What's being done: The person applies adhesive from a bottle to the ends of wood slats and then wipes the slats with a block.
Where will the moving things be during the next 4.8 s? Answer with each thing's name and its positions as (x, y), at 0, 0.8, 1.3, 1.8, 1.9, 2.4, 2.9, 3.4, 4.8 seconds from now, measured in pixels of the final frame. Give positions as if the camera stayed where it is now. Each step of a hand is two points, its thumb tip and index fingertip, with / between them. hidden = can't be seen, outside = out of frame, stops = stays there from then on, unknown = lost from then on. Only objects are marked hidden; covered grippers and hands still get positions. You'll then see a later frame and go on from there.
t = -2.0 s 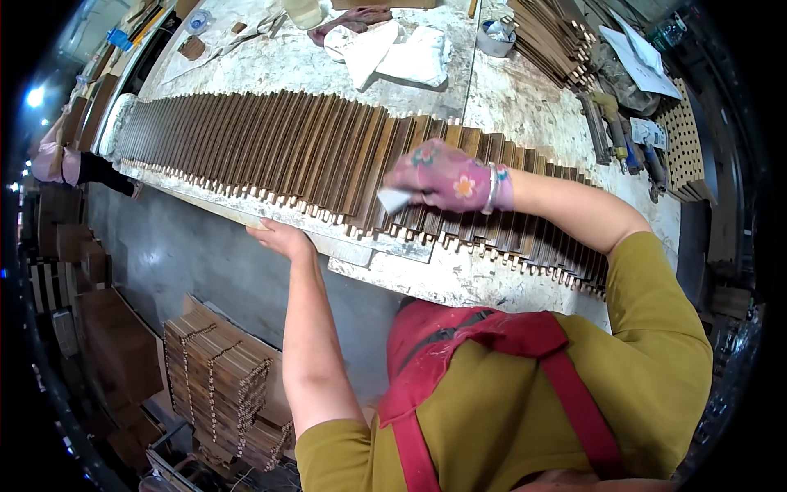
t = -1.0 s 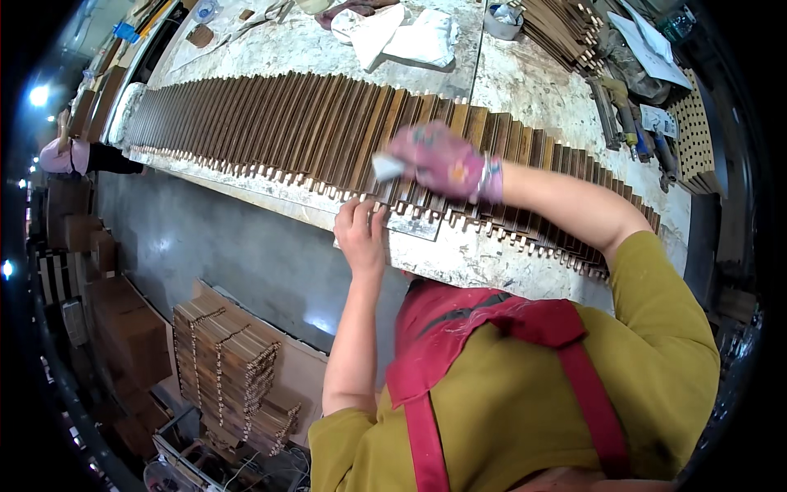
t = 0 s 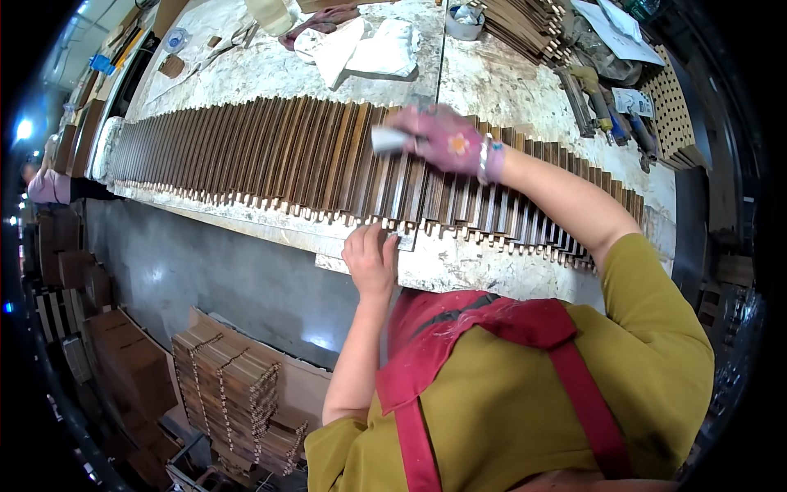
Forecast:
small grey-white sanding block: (389, 139) (403, 132) (425, 114) (423, 209) (435, 233) (447, 128) (456, 132) (448, 237) (463, 118)
left hand: (392, 237)/(377, 225) (395, 236)/(378, 225) (407, 243)/(383, 231) (408, 235)/(403, 230) (409, 238)/(402, 230) (429, 242)/(423, 231) (424, 240)/(420, 227) (428, 240)/(427, 226) (419, 215)/(400, 197)
right hand: (398, 149)/(388, 133) (411, 147)/(400, 130) (428, 126)/(420, 116) (433, 197)/(427, 189) (442, 215)/(431, 208) (450, 149)/(440, 139) (467, 137)/(461, 129) (465, 235)/(458, 219) (478, 128)/(469, 118)

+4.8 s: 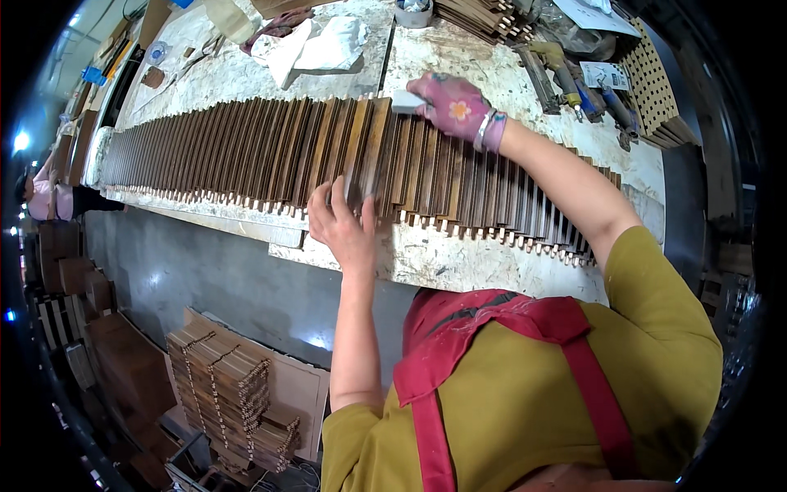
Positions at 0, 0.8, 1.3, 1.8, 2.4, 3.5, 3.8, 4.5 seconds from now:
small grey-white sanding block: (407, 102) (388, 202) (409, 153) (415, 191) (424, 161) (417, 106) (392, 169) (445, 89)
left hand: (363, 201)/(341, 183) (376, 223)/(370, 211) (405, 228)/(399, 216) (399, 235)/(398, 223) (413, 230)/(408, 222) (395, 230)/(390, 216) (388, 223)/(377, 208) (410, 237)/(402, 224)
right hand: (422, 111)/(414, 101) (407, 204)/(395, 190) (422, 143)/(414, 135) (421, 196)/(411, 180) (437, 151)/(432, 139) (418, 118)/(409, 94) (409, 173)/(391, 156) (451, 96)/(442, 78)

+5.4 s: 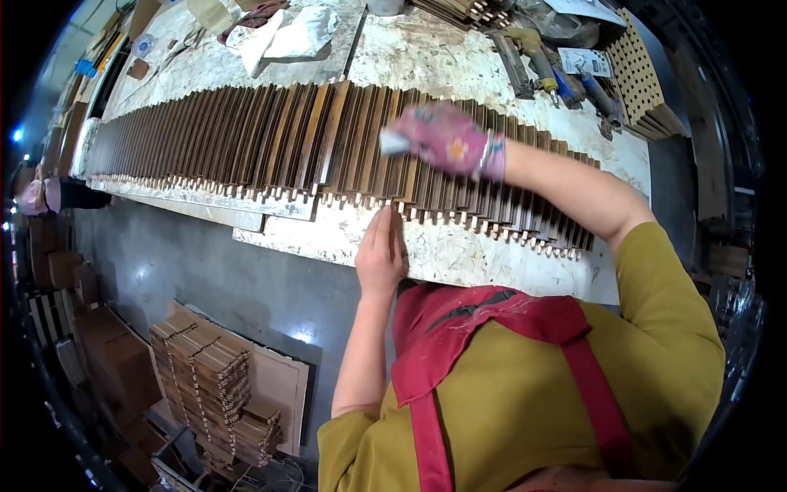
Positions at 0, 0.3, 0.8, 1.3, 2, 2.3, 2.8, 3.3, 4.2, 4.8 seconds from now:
small grey-white sanding block: (393, 141) (413, 100) (413, 174) (417, 189) (431, 181) (434, 195) (454, 161) (491, 127) (423, 152) (423, 152)
left hand: (391, 231)/(385, 209) (400, 234)/(390, 211) (399, 233)/(392, 212) (396, 232)/(391, 210) (411, 238)/(406, 215) (410, 240)/(406, 216) (400, 241)/(397, 214) (404, 240)/(401, 213) (482, 231)/(481, 199) (526, 184)/(502, 148)
right hand: (408, 147)/(395, 132) (414, 107)/(403, 100) (427, 156)/(409, 147) (429, 180)/(411, 175) (443, 166)/(424, 159) (442, 176)/(424, 168) (473, 165)/(451, 149) (495, 140)/(481, 110) (598, 240)/(599, 216) (567, 226)/(556, 215)

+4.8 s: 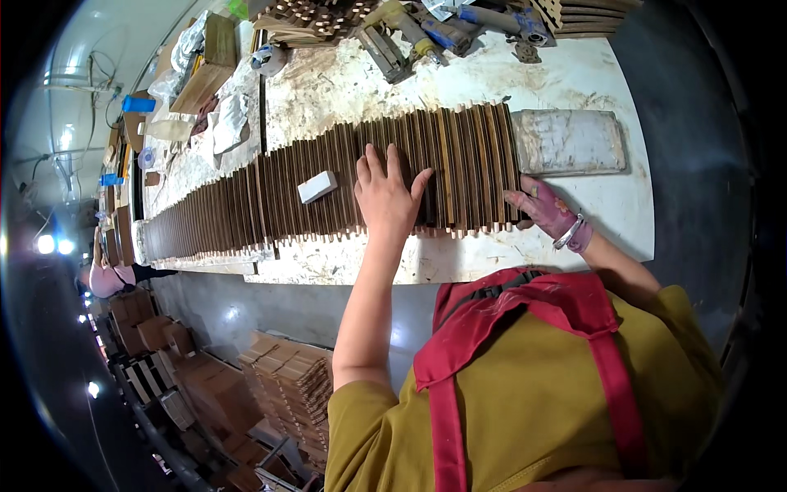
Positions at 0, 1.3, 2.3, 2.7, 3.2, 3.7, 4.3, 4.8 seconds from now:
small grey-white sanding block: (317, 187) (317, 187) (310, 125) (341, 111) (354, 164) (307, 213) (345, 207) (299, 209)
left hand: (424, 172)/(388, 147) (500, 216)/(472, 167) (354, 255)/(328, 250) (376, 237)/(332, 236) (378, 243)/(344, 235) (378, 240)/(343, 232) (354, 251)/(343, 247) (326, 245)/(324, 242)
right hand: (510, 191)/(512, 177) (544, 204)/(523, 139) (309, 134)/(309, 120) (334, 108)/(331, 105) (353, 159)/(333, 163) (321, 212)/(304, 208) (350, 201)/(336, 200) (310, 213)/(299, 205)

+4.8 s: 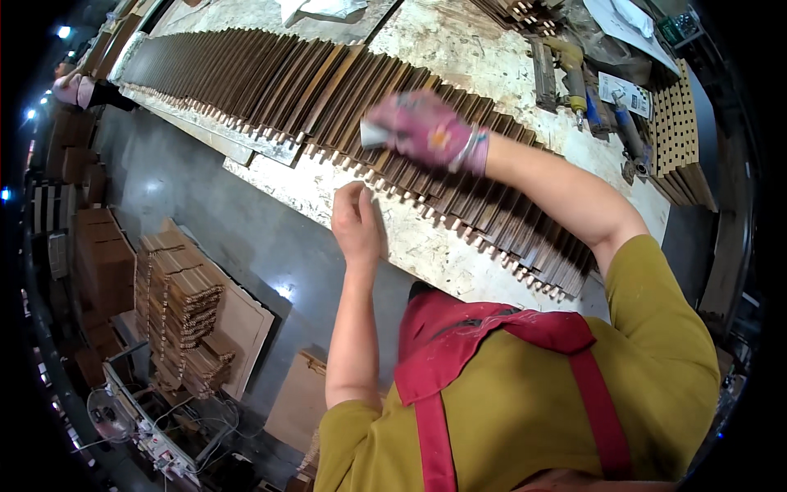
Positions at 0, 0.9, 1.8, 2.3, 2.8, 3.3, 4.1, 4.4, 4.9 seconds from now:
small grey-white sanding block: (375, 134) (440, 108) (428, 129) (492, 94) (483, 100) (447, 229) (455, 191) (495, 128) (483, 165)
left hand: (363, 191)/(360, 186) (391, 198)/(373, 187) (389, 196)/(376, 182) (392, 199)/(374, 182) (438, 222)/(416, 198) (426, 223)/(415, 199) (431, 220)/(416, 196) (434, 225)/(415, 200) (443, 228)/(428, 205)
right hand: (386, 147)/(377, 129) (441, 127)/(431, 108) (435, 141)/(433, 119) (495, 100)/(482, 80) (478, 116)/(476, 96) (461, 207)/(447, 191) (462, 214)/(450, 185) (485, 148)/(479, 125) (490, 176)/(486, 158)

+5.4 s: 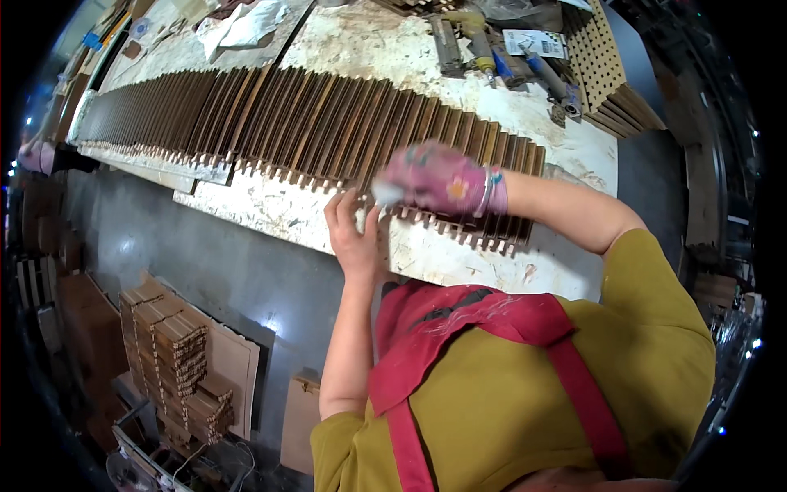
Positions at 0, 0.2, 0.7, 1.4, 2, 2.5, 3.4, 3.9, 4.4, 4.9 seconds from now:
small grey-white sanding block: (389, 193) (413, 90) (402, 141) (431, 110) (444, 154) (461, 109) (461, 187) (473, 131) (482, 147) (493, 240)
left hand: (372, 211)/(352, 190) (396, 218)/(367, 198) (408, 222)/(385, 201) (412, 227)/(403, 207) (421, 231)/(404, 211) (432, 231)/(419, 214) (447, 242)/(437, 223) (447, 243)/(439, 225) (461, 246)/(454, 231) (460, 247)/(451, 229)
right hand: (401, 177)/(390, 158) (410, 106)/(406, 94) (414, 145)/(404, 128) (432, 122)/(425, 105) (449, 162)/(435, 143) (461, 122)/(455, 110) (464, 172)/(454, 157) (475, 151)/(463, 132) (489, 159)/(479, 143) (496, 218)/(484, 206)

